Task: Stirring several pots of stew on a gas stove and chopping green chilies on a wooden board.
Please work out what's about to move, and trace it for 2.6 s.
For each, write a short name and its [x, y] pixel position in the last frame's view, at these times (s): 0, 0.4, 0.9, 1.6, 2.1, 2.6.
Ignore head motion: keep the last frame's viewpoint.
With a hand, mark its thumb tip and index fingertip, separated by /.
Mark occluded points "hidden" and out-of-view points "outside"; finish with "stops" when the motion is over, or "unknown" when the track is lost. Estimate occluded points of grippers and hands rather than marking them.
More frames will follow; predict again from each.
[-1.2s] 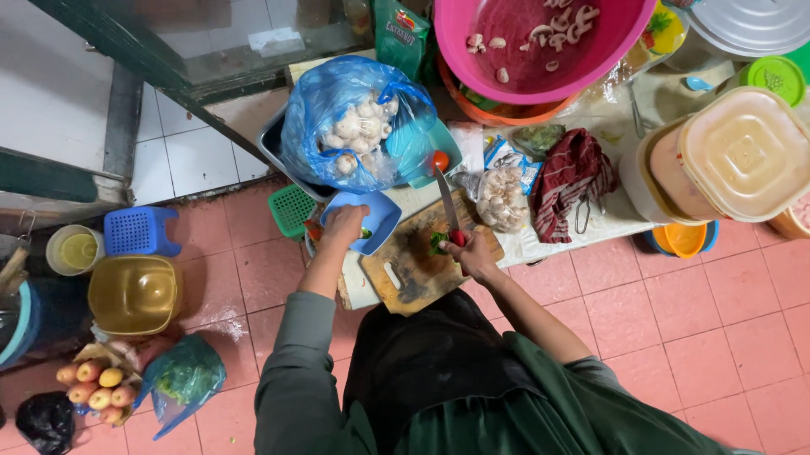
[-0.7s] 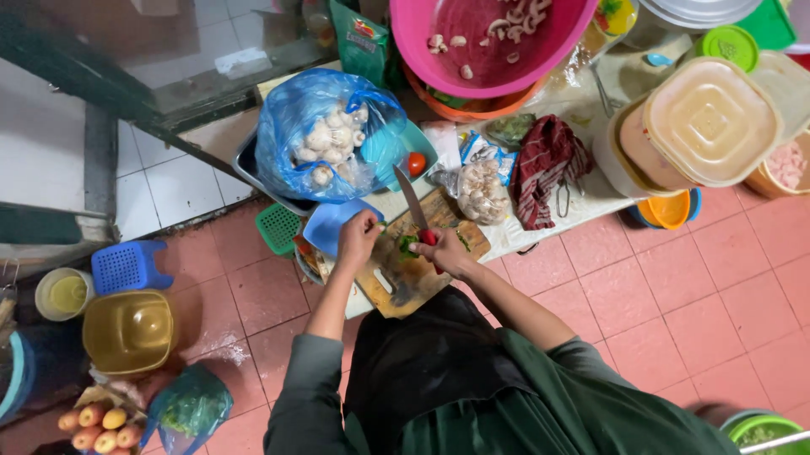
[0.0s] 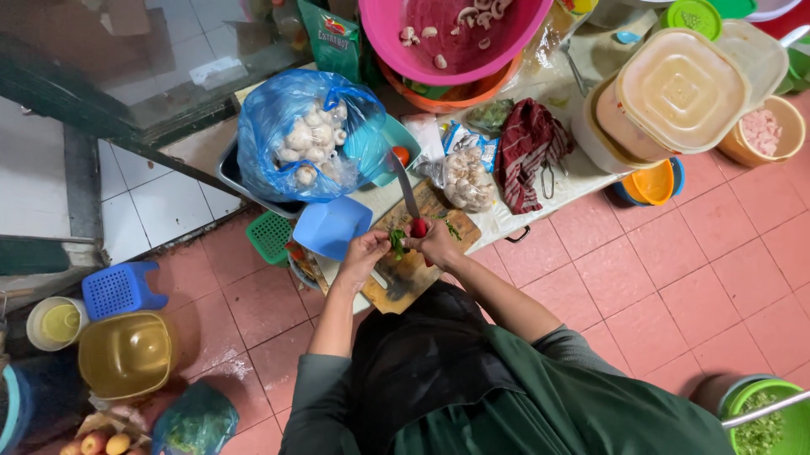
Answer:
red-handled knife: [410, 201] [417, 214] [454, 245] [475, 240] [480, 237] [482, 242]
bunch of green chilies: [396, 241] [397, 250] [402, 257] [428, 247] [447, 239] [450, 237]
left hand: [393, 245]/[392, 238] [394, 250]/[392, 247] [399, 256]/[397, 253] [446, 246]/[445, 243] stops
right hand: [400, 242]/[407, 235] [420, 245]/[423, 237] [472, 266]/[465, 242] [495, 259]/[489, 238] [504, 262]/[489, 234] [511, 264]/[488, 237]

